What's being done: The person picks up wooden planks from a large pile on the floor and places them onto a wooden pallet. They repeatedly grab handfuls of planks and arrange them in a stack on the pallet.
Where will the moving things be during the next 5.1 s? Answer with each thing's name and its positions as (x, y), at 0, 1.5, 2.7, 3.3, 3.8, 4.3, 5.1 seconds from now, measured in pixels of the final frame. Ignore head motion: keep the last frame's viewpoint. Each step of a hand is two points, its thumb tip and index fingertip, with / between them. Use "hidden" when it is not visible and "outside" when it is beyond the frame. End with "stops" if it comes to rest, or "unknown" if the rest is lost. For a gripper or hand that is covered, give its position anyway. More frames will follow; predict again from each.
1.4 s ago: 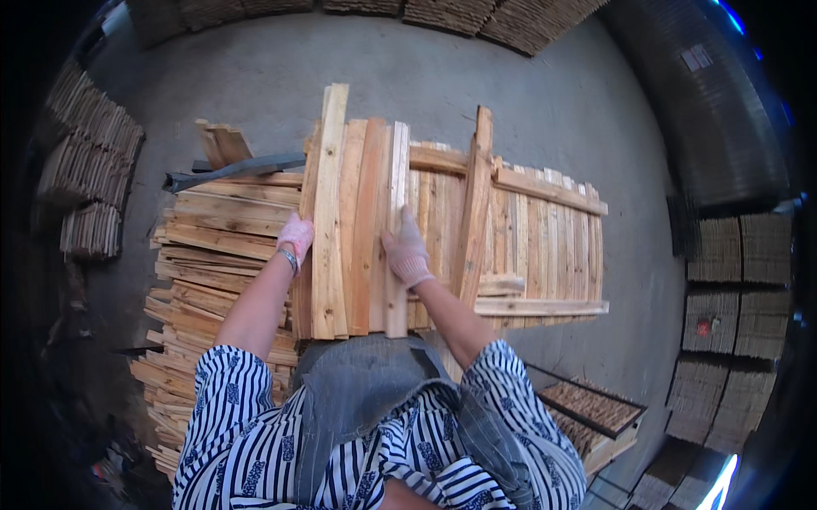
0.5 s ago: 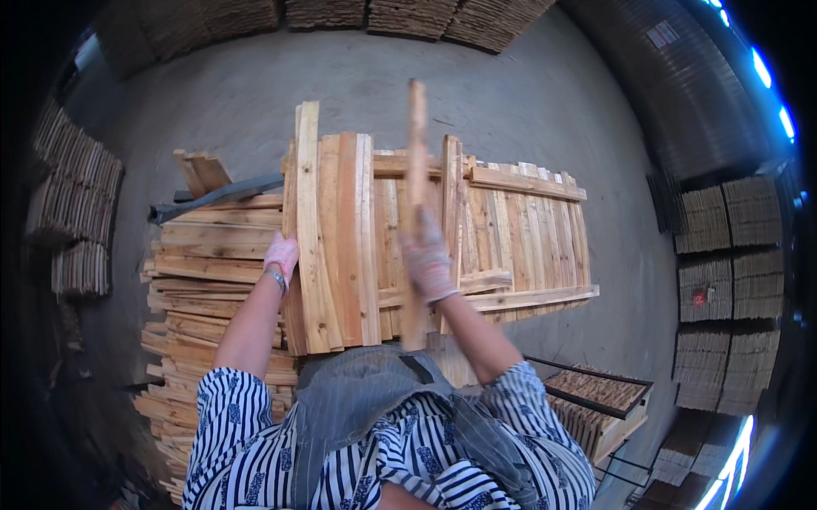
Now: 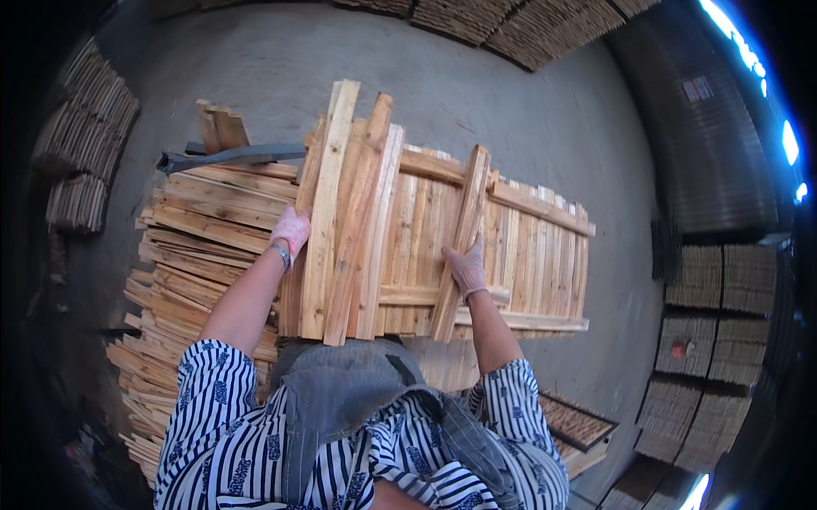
tan wooden plank: (461, 242) (393, 197) stops
bundle of wooden planks: hidden (208, 229) (213, 234) (191, 272) (201, 284) (208, 308) (235, 149)
left hand: (309, 209)/(294, 210) (235, 244)/(244, 238) (240, 266)/(250, 283) (202, 316)/(219, 309) (197, 309)/(211, 297) (191, 345)/(211, 322) (313, 269)/(263, 224)
right hand: (447, 249)/(477, 236) (283, 205)/(279, 187) (236, 244)/(265, 216) (190, 259)/(220, 252) (190, 265)/(208, 286) (174, 313)/(194, 306) (375, 287)/(369, 177)

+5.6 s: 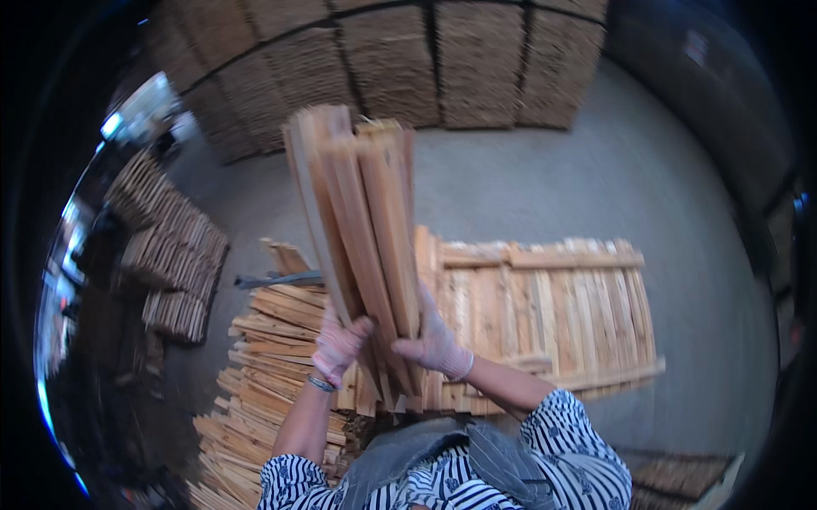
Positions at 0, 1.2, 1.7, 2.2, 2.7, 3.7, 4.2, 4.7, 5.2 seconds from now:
bundle of wooden planks: (368, 255) (570, 317) (574, 318) (574, 318) (574, 318) (573, 325) (596, 318) (573, 323) (573, 323)
left hand: (369, 320)/(345, 280) (478, 310)/(453, 308) (458, 324)/(431, 302) (428, 334)/(406, 301) (439, 334)/(416, 304) unknown
right hand: (388, 350)/(416, 272) (552, 322)/(580, 293) (469, 325)/(495, 300) (440, 326)/(465, 312) (452, 322)/(471, 313) (579, 314)/(594, 309) (603, 296)/(623, 279) (469, 327)/(498, 295) (450, 325)/(475, 308)

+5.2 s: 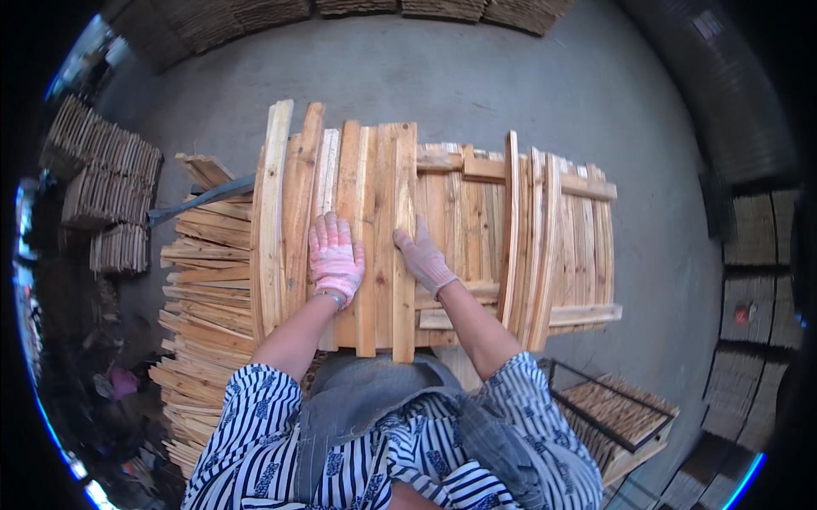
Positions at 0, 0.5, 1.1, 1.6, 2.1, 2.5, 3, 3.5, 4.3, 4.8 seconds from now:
bundle of wooden planks: (531, 249) (531, 249) (519, 239) (537, 255) (527, 251) (526, 251) (517, 251) (454, 246) (392, 267) hidden
right hand: (394, 239)/(423, 218) (419, 234)/(447, 212) (503, 235)/(519, 217) (546, 254)/(573, 242) (429, 238)/(453, 226) (511, 255)/(545, 240) (504, 246)/(527, 240) (456, 227)/(479, 218) (482, 208)/(506, 188) (215, 231)/(220, 219)

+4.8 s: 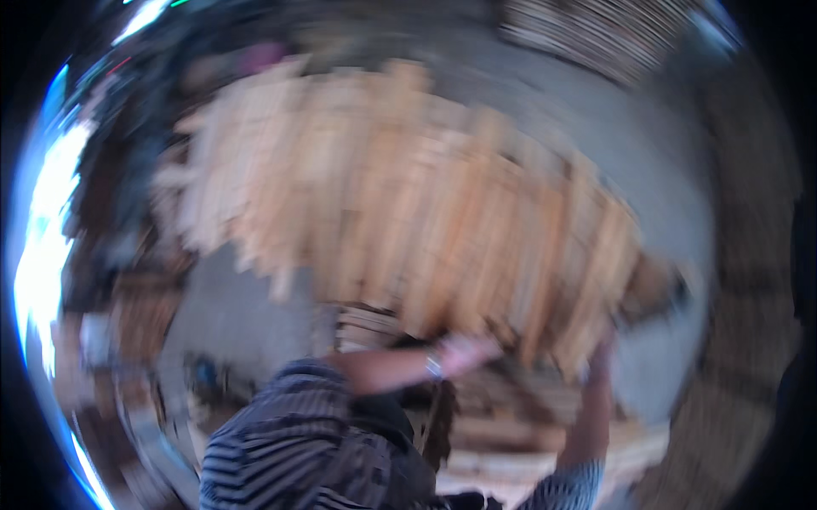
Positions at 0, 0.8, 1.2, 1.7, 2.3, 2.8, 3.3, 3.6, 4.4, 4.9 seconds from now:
bundle of wooden planks: (574, 274) (563, 264) (567, 273) (562, 257) (560, 242) (530, 300) (545, 312) (533, 394) (637, 508) outside
short wooden plank: hidden hidden hidden (563, 232) (560, 215) (567, 212) (579, 208) (567, 218) stops
left hand: (482, 356)/(490, 353) (534, 342)/(533, 350) (537, 333)/(533, 347) (518, 303)/(522, 318) (534, 275)/(512, 254) (502, 291)/(508, 315) (522, 301)/(527, 325) (526, 377)/(528, 396) outside/(600, 507) outside
right hand: (596, 314)/(602, 311) (559, 312)/(557, 316) (589, 351)/(563, 351) (587, 300)/(560, 289) (557, 274)/(536, 265) (538, 312)/(522, 313) (557, 324)/(553, 321) (567, 399)/(536, 389) outside outside

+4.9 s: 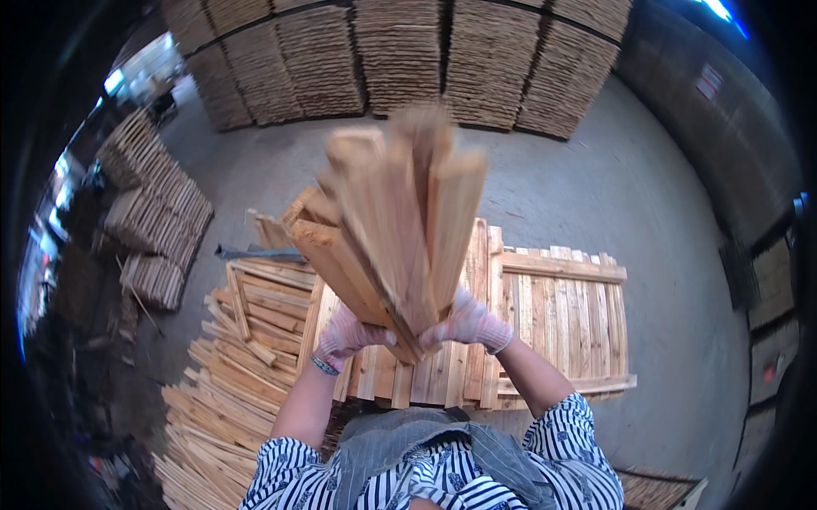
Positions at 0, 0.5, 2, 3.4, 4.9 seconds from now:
bundle of wooden planks: (396, 236) (414, 262) (452, 318) (472, 308) (464, 305)
left hand: (392, 342)/(384, 286) (390, 291)/(405, 271) (420, 319)/(424, 310) (469, 303)/(440, 294) (472, 299)/(460, 282)
right hand: (417, 347)/(422, 275) (432, 334)/(433, 276) (502, 315)/(500, 307) (505, 306)/(529, 289) (464, 319)/(461, 302)

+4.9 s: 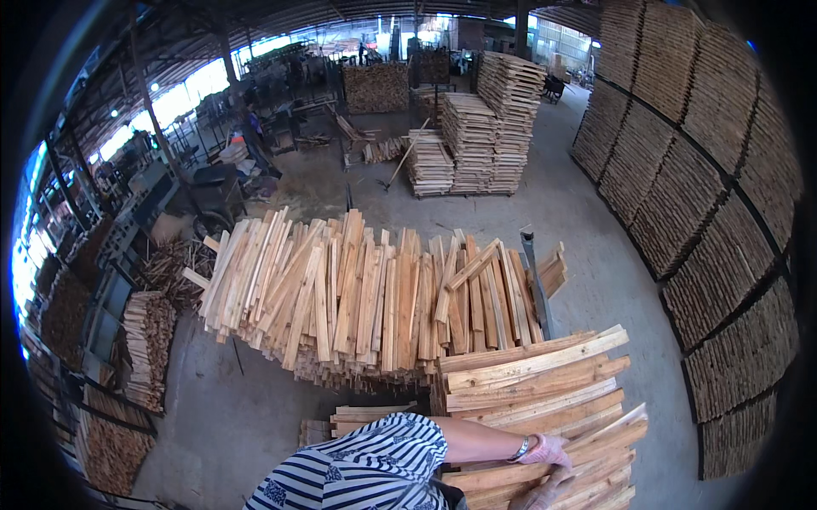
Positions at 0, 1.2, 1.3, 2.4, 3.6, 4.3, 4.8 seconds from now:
bundle of wooden planks: (562, 465) (535, 494) (536, 494) (540, 491) outside hidden hidden
bundle of pale wooden planks: (297, 291) (297, 291) (297, 291) (297, 291) (297, 291) (270, 302) (278, 303)
left hand: (572, 469)/(578, 452) (546, 461)/(544, 431) (544, 461)/(545, 430) (546, 458)/(547, 427) (514, 504)/(542, 481) (275, 374)/(273, 382) (252, 362)/(262, 366)
right hand: (553, 472)/(566, 462) outside outside outside outside (373, 383)/(374, 371) (342, 358)/(347, 357)

